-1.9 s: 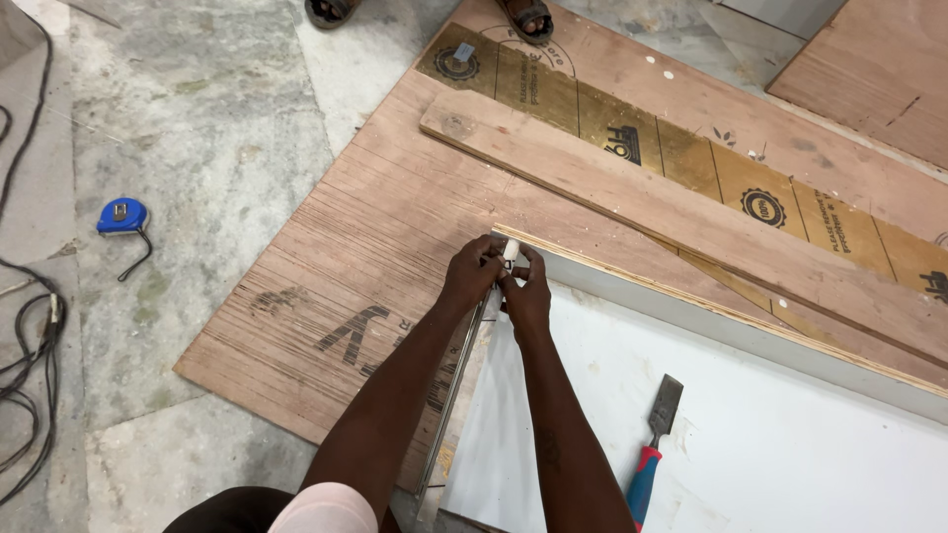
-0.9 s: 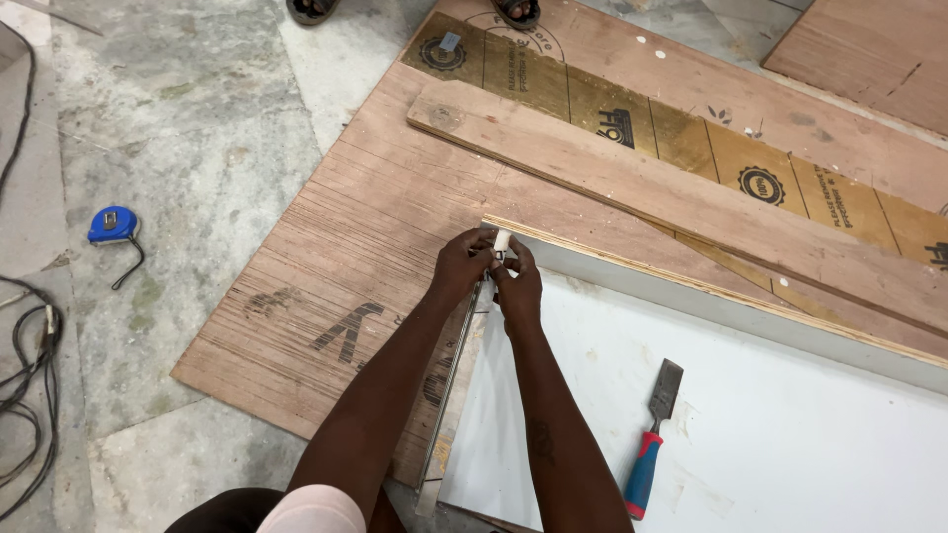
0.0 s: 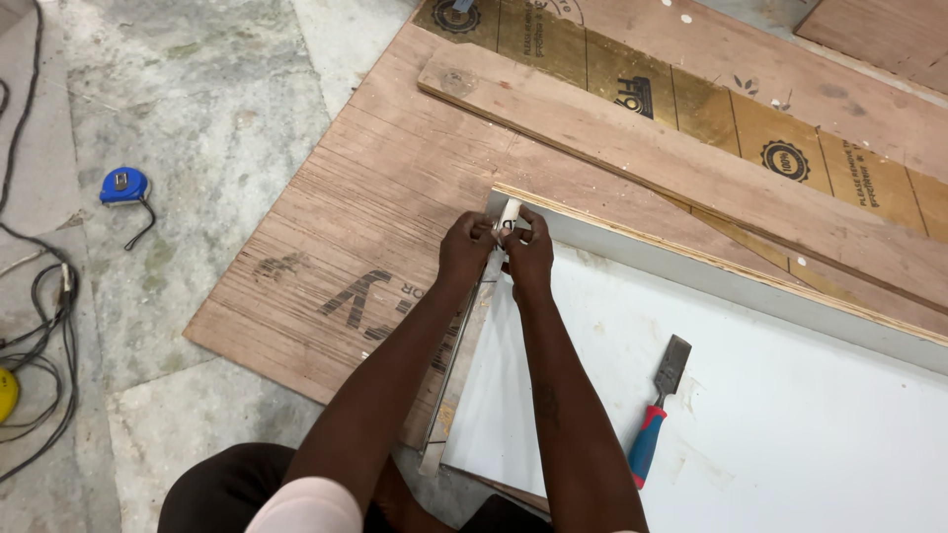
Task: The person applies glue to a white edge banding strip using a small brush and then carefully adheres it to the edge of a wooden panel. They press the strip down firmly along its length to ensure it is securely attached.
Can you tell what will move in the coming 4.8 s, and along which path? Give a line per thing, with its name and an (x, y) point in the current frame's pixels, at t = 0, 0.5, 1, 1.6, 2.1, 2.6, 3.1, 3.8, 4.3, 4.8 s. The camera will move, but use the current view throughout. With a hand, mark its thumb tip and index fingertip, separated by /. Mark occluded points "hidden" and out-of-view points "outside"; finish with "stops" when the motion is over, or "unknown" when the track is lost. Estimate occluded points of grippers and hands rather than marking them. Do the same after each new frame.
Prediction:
white edge banding strip: (471, 332) (469, 330) (469, 332) (470, 326) (462, 343) (468, 328) (468, 350) (476, 355) (479, 345) (463, 357)
left hand: (495, 232)/(490, 219) (493, 270)/(479, 244) (493, 271)/(471, 237) (492, 264)/(467, 230) (500, 255)/(470, 228) (500, 247)/(475, 223) (494, 287)/(472, 268) (471, 366)/(457, 362) (481, 362)/(459, 353) (471, 371)/(444, 360)
right hand: (502, 229)/(519, 209) (502, 232)/(519, 210) (504, 217)/(527, 217) (499, 231)/(520, 234) (475, 300)/(500, 294) (467, 313)/(492, 307) (439, 426)/(468, 404) (417, 477)/(454, 437) (433, 462)/(456, 434) (435, 418)/(459, 407)

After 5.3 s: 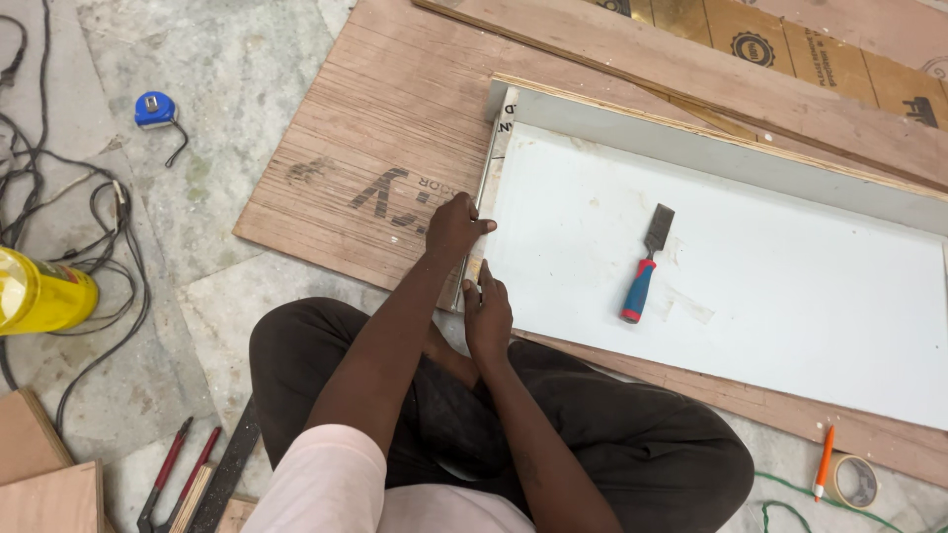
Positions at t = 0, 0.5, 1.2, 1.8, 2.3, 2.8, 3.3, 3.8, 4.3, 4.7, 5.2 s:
white edge banding strip: (487, 200) (473, 202) (499, 184) (488, 186) (518, 200) (518, 200) (518, 200) (505, 195) (502, 194) (497, 198) (505, 203)
left hand: (495, 227)/(473, 219) (487, 226)/(461, 213) (467, 269)/(464, 248) (468, 291)/(456, 270) (484, 274)/(506, 246) (571, 352)/(563, 308) (542, 257)/(541, 219) (511, 175)/(502, 151) (508, 177)/(501, 152) (495, 189)/(482, 174) (485, 272)/(475, 245)
right hand: (468, 282)/(485, 262) (451, 302)/(471, 283) (477, 254)/(491, 245) (469, 240)/(487, 230) (537, 238)/(521, 219) (610, 268)/(579, 238) (586, 254)/(559, 226) (534, 146)/(540, 117) (531, 148)/(527, 123) (542, 221)/(535, 201) (502, 331)/(502, 306)

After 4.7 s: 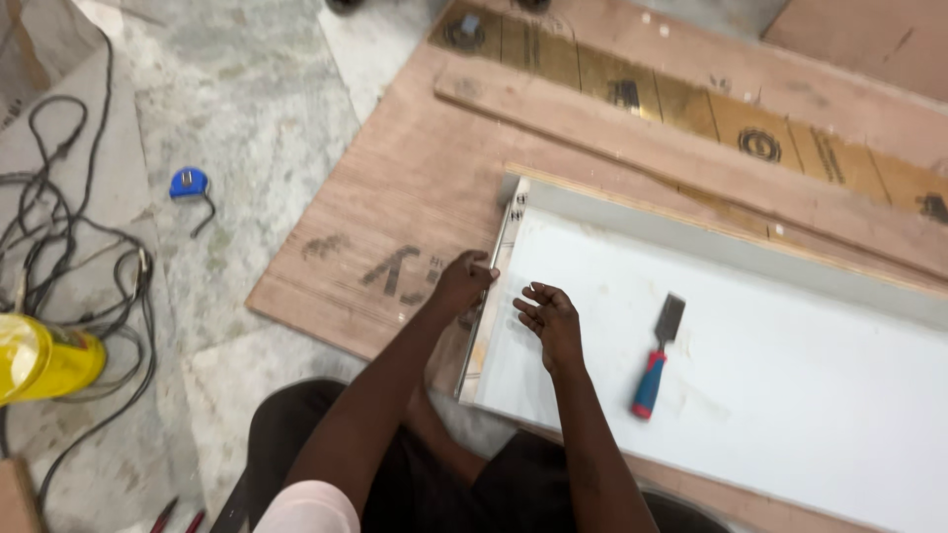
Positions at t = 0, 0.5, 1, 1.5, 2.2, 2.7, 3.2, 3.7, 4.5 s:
white edge banding strip: (495, 289) (500, 297) (506, 299) (504, 303) (501, 296) (495, 260) (497, 261) stops
left hand: (495, 274)/(484, 258) (482, 358)/(474, 328) (478, 364)/(475, 339) (478, 369)/(474, 342) (496, 326)/(488, 303) (498, 311)/(484, 297) (498, 316)/(484, 299) (499, 315)/(487, 300) (492, 311)/(487, 304)
right hand: (541, 308)/(534, 287) (496, 424)/(497, 395) (488, 418)/(490, 389) (486, 419)/(487, 391) (567, 287)/(561, 262) (637, 219)/(625, 198) (626, 225)/(620, 199) (636, 220)/(625, 196) (628, 223)/(626, 203)

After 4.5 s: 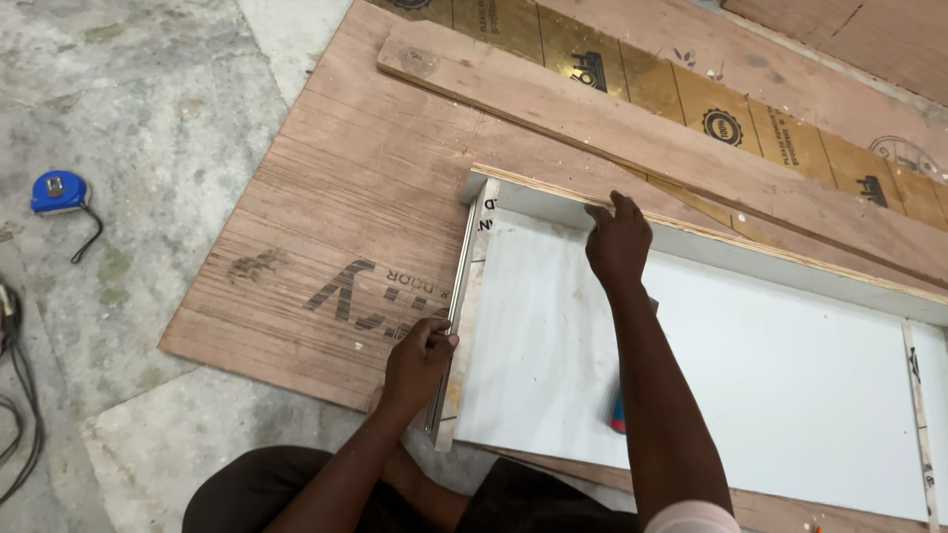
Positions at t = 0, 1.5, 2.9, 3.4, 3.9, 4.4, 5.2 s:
left hand: (455, 339)/(447, 327) (467, 342)/(443, 304) (467, 347)/(439, 311) (469, 350)/(439, 314) (464, 343)/(439, 311) (343, 275)/(361, 236) (472, 330)/(450, 300)
right hand: (599, 229)/(597, 207) (481, 218)/(494, 237) (479, 222)/(505, 217) (465, 288)/(494, 246) (449, 306)/(456, 267) (379, 294)/(386, 256) (519, 241)/(500, 202)

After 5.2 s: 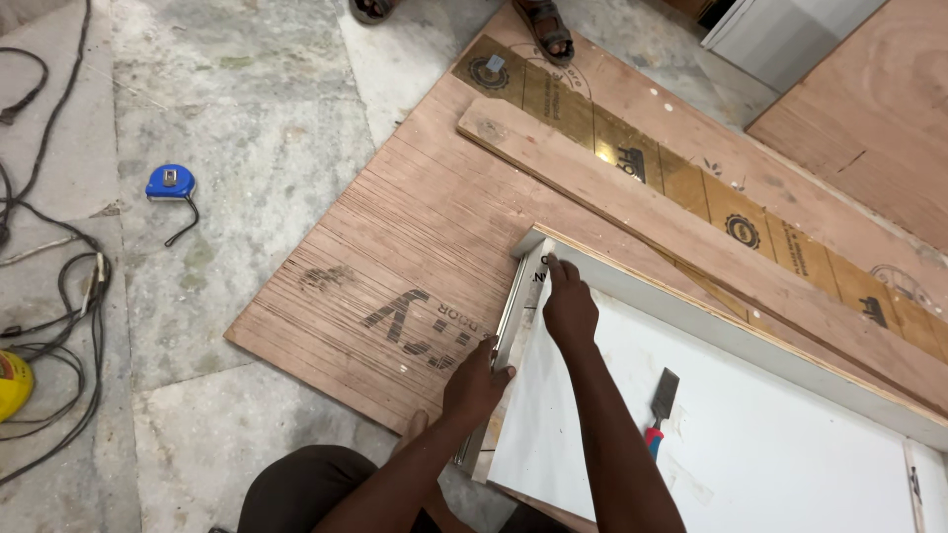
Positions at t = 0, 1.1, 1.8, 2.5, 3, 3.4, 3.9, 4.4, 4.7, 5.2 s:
left hand: (512, 369)/(492, 338) (508, 365)/(494, 342) (507, 367)/(490, 343) (507, 366)/(489, 344) (469, 327)/(472, 344) (456, 307)/(458, 326) (495, 371)/(487, 363) (505, 370)/(486, 359) (500, 394)/(494, 369) (499, 388)/(492, 370)
right hand: (562, 293)/(550, 256) (554, 296)/(545, 246) (536, 361)/(522, 308) (546, 372)/(524, 320) (531, 393)/(528, 363) (495, 444)/(505, 390) (520, 300)/(525, 304) (465, 480)/(494, 435) (505, 402)/(519, 387) (490, 417)/(507, 399)

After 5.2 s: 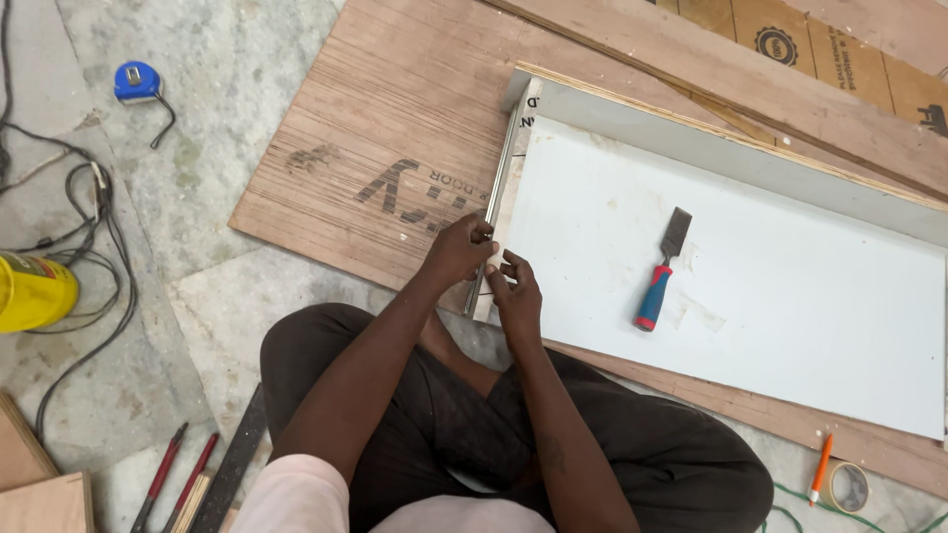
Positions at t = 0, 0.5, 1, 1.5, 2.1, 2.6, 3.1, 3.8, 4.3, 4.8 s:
left hand: (496, 241)/(489, 227) (497, 256)/(485, 235) (499, 266)/(486, 240) (499, 266)/(485, 240) (502, 279)/(486, 253) (476, 321)/(472, 307) (478, 326)/(474, 311) (468, 302)/(467, 296) (471, 307)/(461, 293) (486, 313)/(465, 279)
right hand: (489, 267)/(506, 253) (485, 287)/(497, 277) (480, 304)/(492, 284) (483, 303)/(494, 285) (490, 312)/(496, 295) (493, 339)/(493, 313) (495, 344)/(493, 312) (501, 336)/(495, 315) (510, 311)/(523, 288) (482, 263)/(512, 248)

